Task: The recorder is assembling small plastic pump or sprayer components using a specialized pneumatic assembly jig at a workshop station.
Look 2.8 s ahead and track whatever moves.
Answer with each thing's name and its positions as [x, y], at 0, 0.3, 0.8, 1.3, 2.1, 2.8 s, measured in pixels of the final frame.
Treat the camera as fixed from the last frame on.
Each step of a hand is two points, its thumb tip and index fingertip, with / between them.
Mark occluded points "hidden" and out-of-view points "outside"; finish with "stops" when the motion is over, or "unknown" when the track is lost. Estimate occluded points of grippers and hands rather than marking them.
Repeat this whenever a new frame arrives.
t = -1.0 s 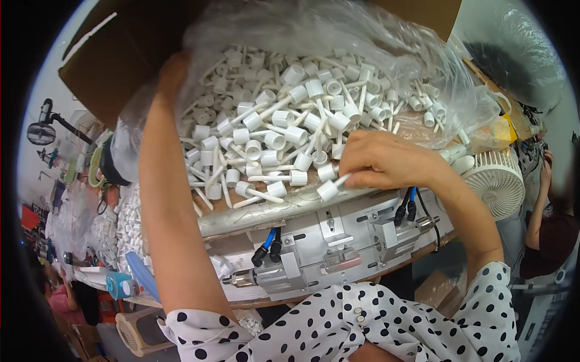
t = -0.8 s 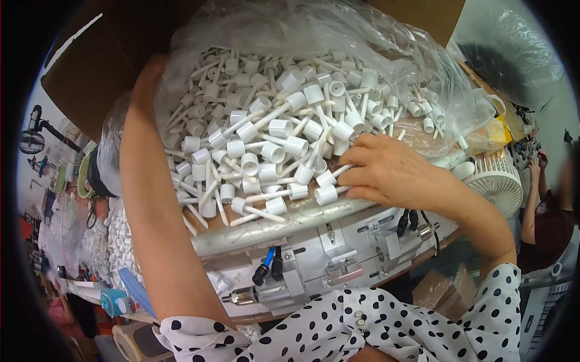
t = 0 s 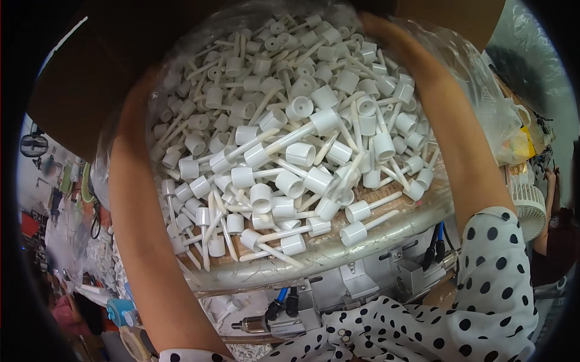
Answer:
white plastic cap with long stem: [360, 232] [360, 232] [360, 232] [360, 232] [360, 232] [382, 328]
white plastic cap with long stem: [363, 209] [363, 209] [382, 260] [396, 304] [355, 293] hidden
clear plastic bag of white parts: [290, 113] [292, 117] [283, 166] stops
left hand: [170, 63]/[168, 56] [163, 62]/[162, 55] [192, 209]/[188, 195] [257, 342]/[254, 338] [311, 331]/[315, 328] [252, 245]/[249, 234]
right hand: [342, 23]/[347, 19] [353, 26]/[357, 22] [340, 192]/[355, 169] [389, 328]/[390, 307] [360, 319]/[363, 309] [381, 322]/[387, 311]

